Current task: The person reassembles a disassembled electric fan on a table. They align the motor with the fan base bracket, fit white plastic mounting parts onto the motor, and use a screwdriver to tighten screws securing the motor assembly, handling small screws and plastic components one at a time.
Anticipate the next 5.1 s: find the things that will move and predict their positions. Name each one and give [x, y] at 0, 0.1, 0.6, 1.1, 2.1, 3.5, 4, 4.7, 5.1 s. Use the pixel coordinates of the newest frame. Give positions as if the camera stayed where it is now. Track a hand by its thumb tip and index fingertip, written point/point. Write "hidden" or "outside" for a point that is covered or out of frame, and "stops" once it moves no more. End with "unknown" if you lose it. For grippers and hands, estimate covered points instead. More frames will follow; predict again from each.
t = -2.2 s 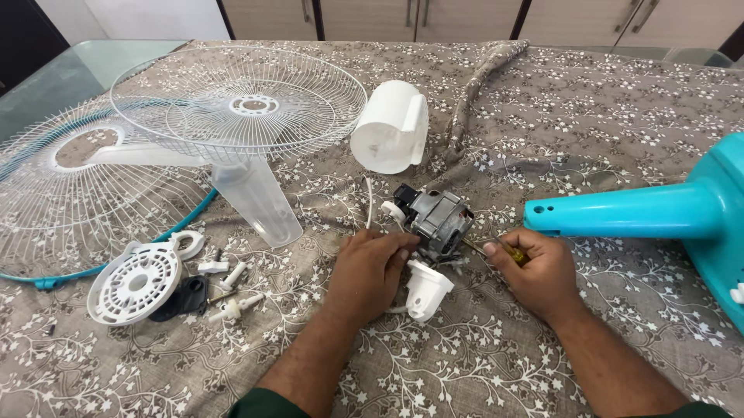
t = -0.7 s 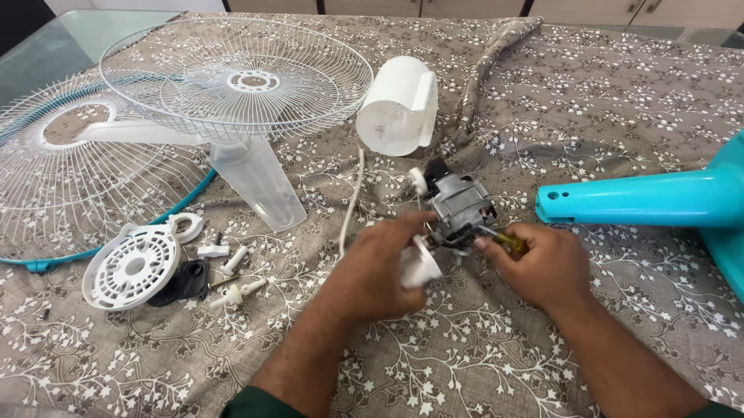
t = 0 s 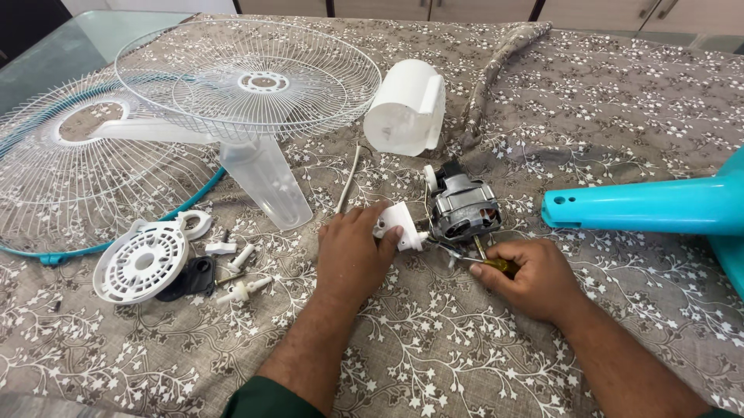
white plastic motor bracket: [401, 225] [401, 226] [403, 229] [417, 263] [401, 232] [394, 238] stops
yellow screwdriver: [499, 266] [499, 264] [502, 260] [505, 258] [501, 259] [304, 225] [299, 244] [295, 251] [295, 251]
left hand: [400, 231]/[385, 202] [402, 235]/[385, 203] [414, 243]/[383, 203] [434, 296]/[419, 247] [392, 227]/[370, 204] [285, 252]/[281, 251] [287, 267]/[275, 245] [210, 286]/[202, 266] [223, 283]/[217, 261]
right hand: [475, 272]/[489, 274] [477, 271]/[489, 271] [482, 264]/[491, 272] [486, 261]/[496, 271] [481, 264]/[493, 267] [377, 327]/[383, 299] [379, 330]/[390, 320] stops

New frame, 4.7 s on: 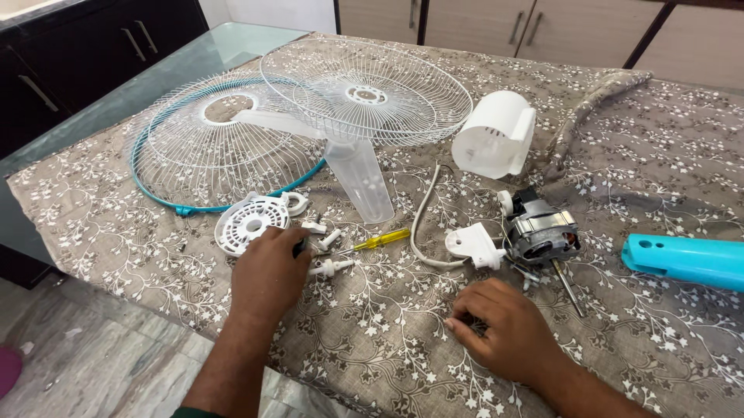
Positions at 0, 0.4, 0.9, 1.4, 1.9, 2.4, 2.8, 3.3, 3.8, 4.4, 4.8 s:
left hand: [310, 251]/[306, 234] [319, 252]/[317, 232] [320, 235]/[320, 221] [321, 242]/[322, 223] [425, 295]/[421, 273] [516, 402]/[509, 321] [485, 417]/[494, 339] [449, 411]/[463, 334] [449, 409]/[469, 332] [466, 328]/[462, 286] [505, 270]/[483, 208]
right hand: [450, 324]/[461, 316] [450, 322]/[461, 314] [452, 323]/[462, 317] [451, 325]/[461, 315] [470, 356]/[464, 335] [553, 383]/[567, 308] [551, 395]/[549, 326] [611, 369]/[608, 333] [656, 349]/[660, 340] [658, 326]/[653, 320] [569, 268]/[564, 263]

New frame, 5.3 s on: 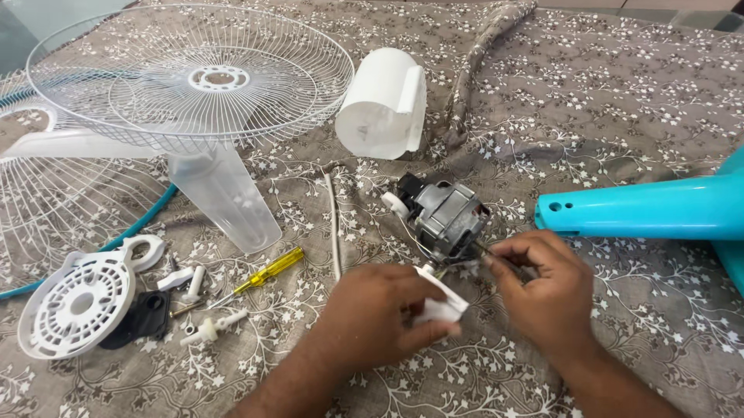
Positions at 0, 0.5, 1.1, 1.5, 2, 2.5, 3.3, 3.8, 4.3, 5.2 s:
grey metal fan motor: [445, 216] [451, 219] [450, 215] [451, 217] [451, 216] [451, 219] [461, 228] [459, 224] [459, 225] [447, 213]
white plastic motor bracket: [441, 300] [461, 309] [420, 287] [422, 283] [417, 275] [420, 280] [414, 285] [408, 273] [417, 273] [442, 286]
left hand: [458, 339]/[443, 304] [446, 297]/[415, 272] [458, 321]/[418, 242] [414, 267]/[400, 222] [430, 268]/[395, 214] [452, 306]/[427, 220] [438, 322]/[447, 241] [433, 299]/[412, 222] [437, 256]/[376, 194] [419, 241]/[386, 199]
right hand: [489, 260]/[496, 248] [476, 284]/[483, 277] [475, 292]/[457, 278] [469, 280]/[462, 263] [467, 280]/[457, 270] [463, 282]/[452, 273] [452, 291]/[448, 280] [460, 291]/[453, 271] [544, 225]/[522, 237] [515, 213]/[511, 224]

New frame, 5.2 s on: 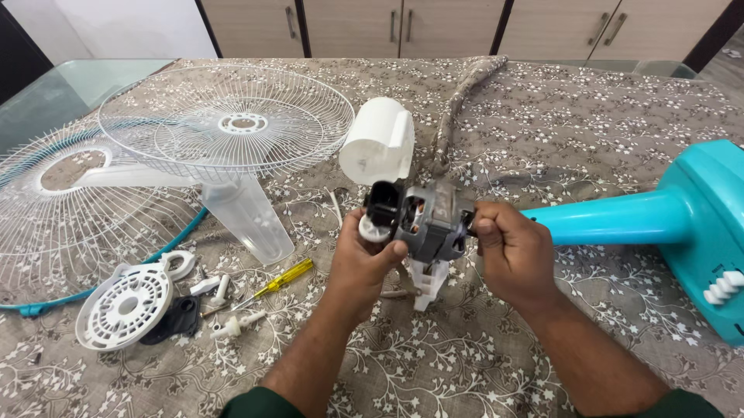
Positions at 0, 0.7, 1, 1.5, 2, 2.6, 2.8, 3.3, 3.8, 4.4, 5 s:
grey metal fan motor: [428, 219] [383, 233] [368, 224] [372, 226] [390, 235] [388, 231] [387, 231] [381, 237] stops
white plastic motor bracket: [427, 281] [408, 297] [397, 290] [391, 292] [392, 297] [391, 294] [391, 289] [387, 290] stops
left hand: [406, 242]/[380, 212] [370, 255]/[377, 215] [353, 241]/[369, 217] [370, 252]/[347, 205] [381, 266]/[365, 207] [380, 265]/[363, 205] [379, 269]/[360, 201] [371, 278]/[359, 204] stops
right hand: [478, 215]/[478, 227] [502, 197]/[490, 207] [450, 262]/[437, 250] [401, 290]/[396, 266] [403, 301]/[404, 279] [407, 295]/[406, 272] [404, 290]/[406, 265] [393, 289]/[405, 265] [447, 285]/[435, 264] [447, 266]/[436, 261] [427, 277]/[423, 270]

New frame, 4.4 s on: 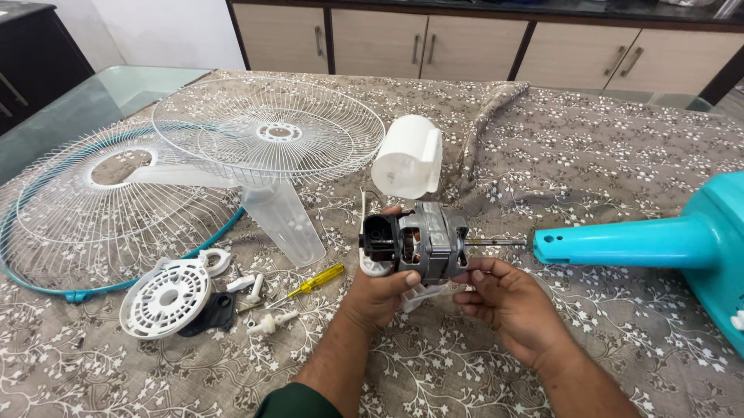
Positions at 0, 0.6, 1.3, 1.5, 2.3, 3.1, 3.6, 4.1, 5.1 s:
grey metal fan motor: [424, 243] [423, 242] [424, 242] [423, 242] [425, 240] [414, 232] [420, 239] [425, 244] [433, 250]
left hand: [416, 280]/[401, 210] [415, 278]/[403, 210] [415, 279]/[402, 209] [416, 279]/[404, 210] [416, 277]/[403, 211] [411, 261]/[388, 207] [412, 271]/[395, 210] [414, 277]/[401, 213] [417, 292]/[406, 216]
right hand: [479, 275]/[466, 270] [458, 284]/[454, 278] [454, 282]/[456, 283] [454, 279]/[456, 284] [458, 281]/[453, 275] [459, 290]/[458, 268] [450, 293]/[455, 288] [444, 299]/[447, 293] [442, 296]/[441, 283]

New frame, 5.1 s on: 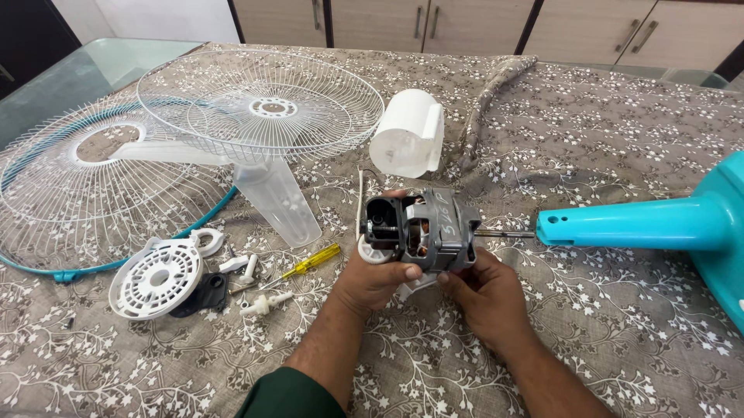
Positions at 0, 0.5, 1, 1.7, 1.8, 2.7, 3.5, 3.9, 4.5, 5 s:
grey metal fan motor: [432, 230] [426, 224] [432, 230] [430, 226] [430, 225] [434, 224] [436, 222] [435, 223] [414, 213] [436, 225]
left hand: [416, 273]/[405, 195] [412, 260]/[403, 192] [417, 271]/[409, 195] [411, 257]/[391, 195] [414, 258]/[392, 196] [419, 257]/[394, 193] [426, 258]/[398, 194] [425, 257]/[397, 193] [404, 233]/[382, 198] [419, 253]/[395, 198]
right hand: [441, 278]/[440, 264] [443, 277]/[449, 276] [443, 278]/[441, 262] [443, 279]/[446, 267] [457, 274]/[453, 262] [457, 268]/[455, 264] [462, 267]/[460, 264] [458, 264]/[461, 269] [480, 261]/[466, 262] [446, 272]/[454, 280]

